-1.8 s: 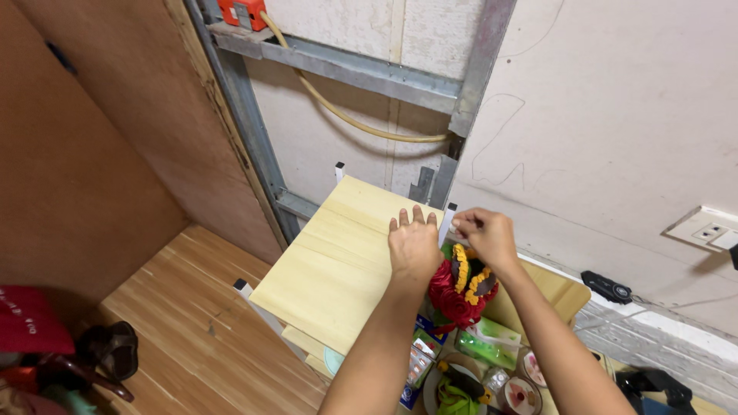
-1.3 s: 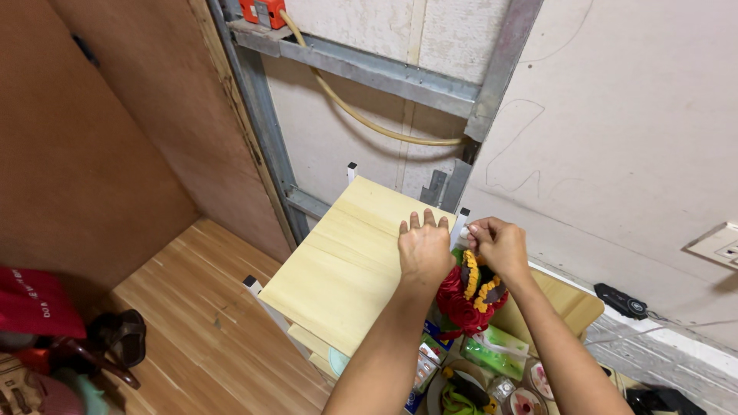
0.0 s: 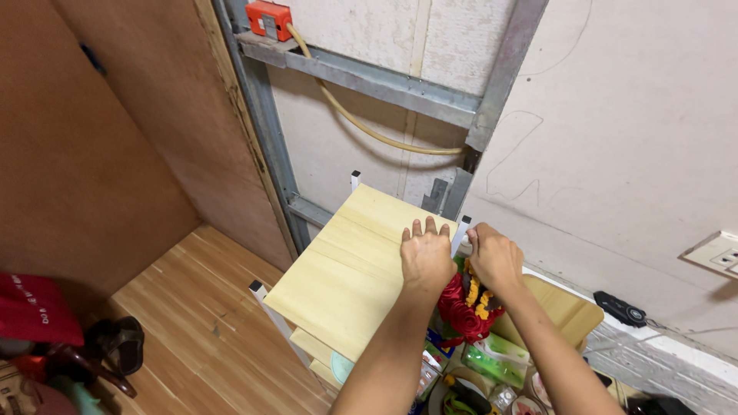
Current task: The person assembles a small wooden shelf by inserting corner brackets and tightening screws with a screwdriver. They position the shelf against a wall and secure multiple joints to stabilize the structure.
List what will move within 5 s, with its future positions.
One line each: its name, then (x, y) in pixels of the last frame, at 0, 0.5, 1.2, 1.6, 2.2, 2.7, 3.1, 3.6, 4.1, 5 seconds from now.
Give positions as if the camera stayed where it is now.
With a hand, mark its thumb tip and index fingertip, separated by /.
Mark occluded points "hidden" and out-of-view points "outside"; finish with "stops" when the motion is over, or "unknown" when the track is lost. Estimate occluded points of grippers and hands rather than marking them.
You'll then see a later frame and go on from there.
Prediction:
right hand: (474, 236)/(479, 242) (472, 231)/(478, 238) (470, 229)/(469, 242) (473, 225)/(468, 245) (471, 228)/(468, 242) (471, 232)/(475, 242) (470, 226)/(467, 243) (471, 228)/(465, 243) (462, 296)/(464, 298) (459, 232)/(461, 219)

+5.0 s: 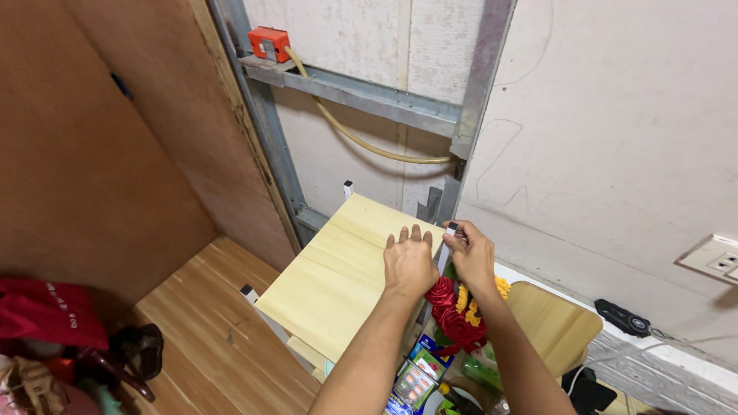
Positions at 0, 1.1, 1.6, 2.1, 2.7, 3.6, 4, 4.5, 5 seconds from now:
light wooden shelf board: (343, 273) (360, 278) (360, 278) (360, 278) (360, 278) (358, 268) (356, 265) (348, 263) (345, 268)
long metal screw: hidden hidden hidden hidden outside (237, 281) (245, 285) (240, 290) (243, 291)
left hand: (426, 261)/(426, 234) (312, 271)/(315, 256) (319, 383)/(325, 372) (347, 408)/(350, 383) (244, 411)/(253, 390) (224, 287)/(227, 285) (234, 284)/(238, 284) (239, 286)/(241, 285) (239, 286)/(244, 286)
right hand: (446, 236)/(448, 224) (393, 344)/(393, 340) (355, 378)/(352, 347) (384, 360)/(384, 342) outside (288, 307)/(277, 307) (286, 309)/(274, 309) (275, 307)/(275, 299) (273, 311)/(271, 303)

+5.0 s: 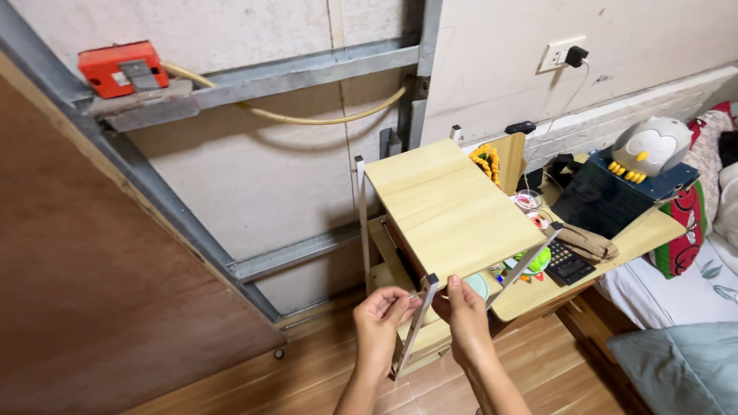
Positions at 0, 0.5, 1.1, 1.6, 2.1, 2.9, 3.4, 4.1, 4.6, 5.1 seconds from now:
left hand: (405, 297)/(408, 294) (405, 296)/(407, 292) (402, 294)/(405, 295) (402, 298)/(405, 297) (402, 298)/(403, 296) (412, 290)/(415, 301) (417, 291)/(416, 292) (431, 288)/(427, 292) (416, 286)/(419, 299) (416, 286)/(423, 307)
right hand: (454, 277)/(433, 283) (453, 279)/(432, 284) (450, 279)/(437, 294) (448, 280)/(431, 288) (445, 281)/(430, 295) (454, 278)/(439, 295) stops

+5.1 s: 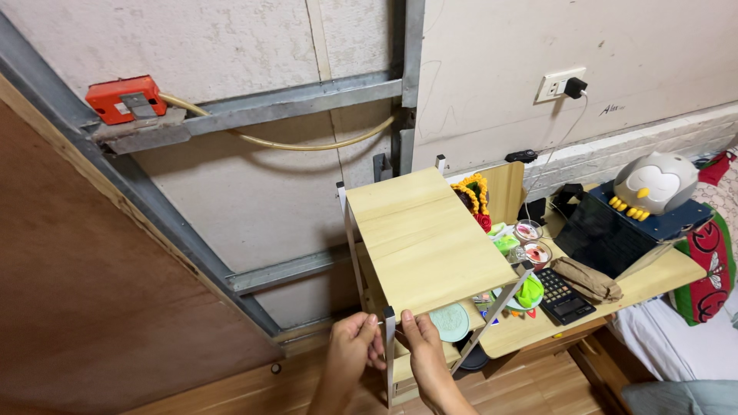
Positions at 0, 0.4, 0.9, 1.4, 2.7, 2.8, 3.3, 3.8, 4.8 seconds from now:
yellow and black screwdriver: (519, 267) (519, 267) (519, 267) (519, 267) (519, 267) (519, 267) (515, 272) (503, 270) (537, 272)
light wooden shelf board: (426, 236) (425, 238) (422, 238) (429, 239) (448, 237) (449, 235) (438, 243) (435, 233) (453, 230)
left hand: (373, 317)/(379, 339) (376, 325)/(377, 330) (373, 327)/(376, 337) (378, 327)/(375, 323) (455, 305)/(426, 282) (472, 305)/(441, 281) (461, 321)/(444, 303) (501, 302)/(484, 286) (528, 288)/(506, 279)
right hand: (408, 314)/(397, 328) (408, 316)/(394, 321) (406, 316)/(395, 329) (412, 314)/(400, 326) (549, 290)/(544, 291) (565, 273)/(558, 265) (533, 282)/(520, 265) (519, 277)/(498, 264) (549, 274)/(536, 256)

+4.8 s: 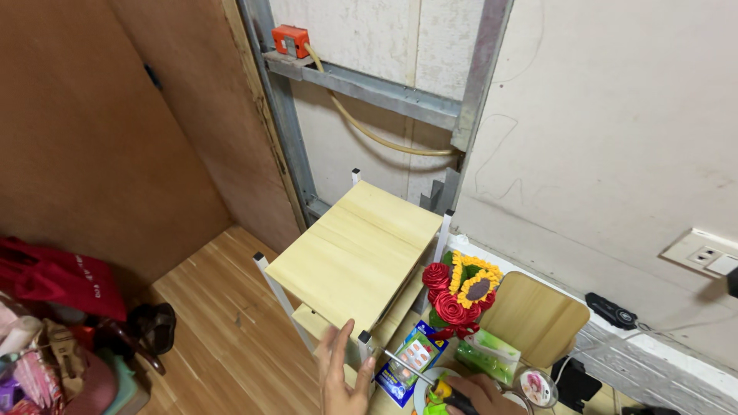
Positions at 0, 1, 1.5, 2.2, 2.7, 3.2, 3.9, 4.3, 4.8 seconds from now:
yellow and black screwdriver: (445, 391) (445, 401) (447, 395) (448, 393) (441, 402) (440, 406) (434, 405) (436, 406) outside
right hand: (450, 404)/(453, 375) (447, 413)/(441, 386) (454, 405)/(461, 395) (457, 392)/(470, 379) outside/(451, 395) outside/(444, 411) outside/(445, 406) outside/(451, 412) outside/(439, 412)

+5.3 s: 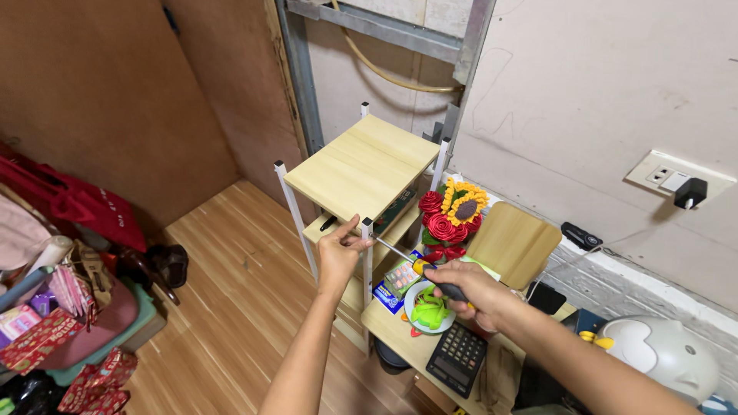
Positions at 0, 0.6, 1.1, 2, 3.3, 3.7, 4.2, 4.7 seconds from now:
left hand: (370, 241)/(357, 216) (369, 242)/(356, 216) (368, 242)/(355, 217) (369, 242)/(357, 217) (356, 226)/(357, 219) stops
right hand: (428, 285)/(437, 276) (429, 289)/(431, 270) (433, 286)/(436, 268) (425, 283)/(431, 269) (425, 278)/(429, 264) stops

